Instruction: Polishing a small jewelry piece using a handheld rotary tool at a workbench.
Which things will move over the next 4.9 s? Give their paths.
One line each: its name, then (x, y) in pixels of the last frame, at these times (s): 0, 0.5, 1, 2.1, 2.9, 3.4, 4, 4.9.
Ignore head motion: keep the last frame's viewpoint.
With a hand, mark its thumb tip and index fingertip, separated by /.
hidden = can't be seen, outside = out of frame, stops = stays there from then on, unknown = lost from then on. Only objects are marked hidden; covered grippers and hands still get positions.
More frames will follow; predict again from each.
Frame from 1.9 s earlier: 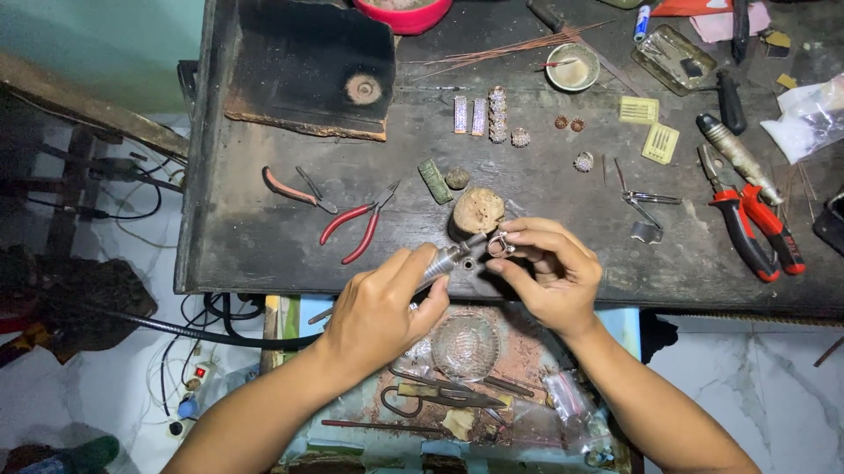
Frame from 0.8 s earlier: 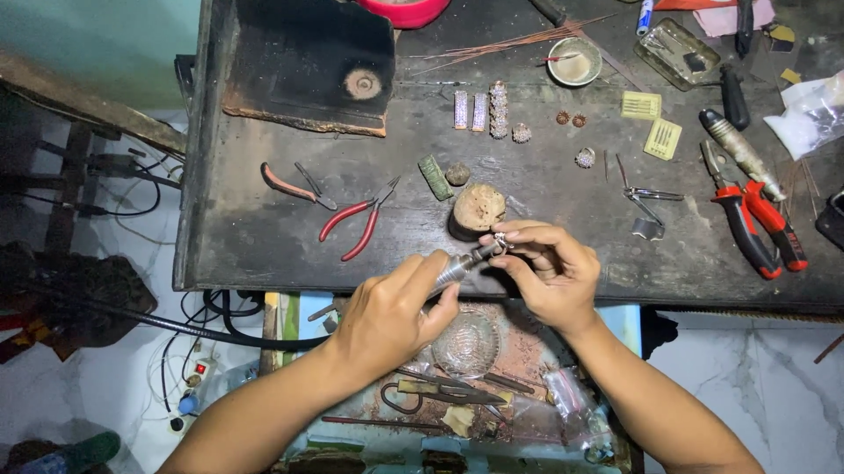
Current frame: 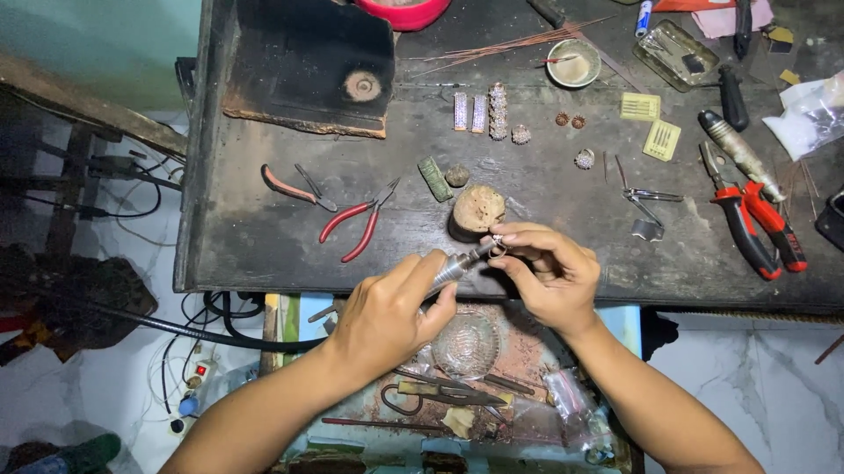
silver rotary tool handpiece: (450, 270) (451, 269) (446, 266) (439, 258) (438, 256) (453, 270) stops
left hand: (452, 287)/(447, 265) (452, 287)/(447, 265) (447, 285)/(443, 262) (442, 277)/(438, 255) (443, 275)/(439, 249) (450, 291)/(449, 260) stops

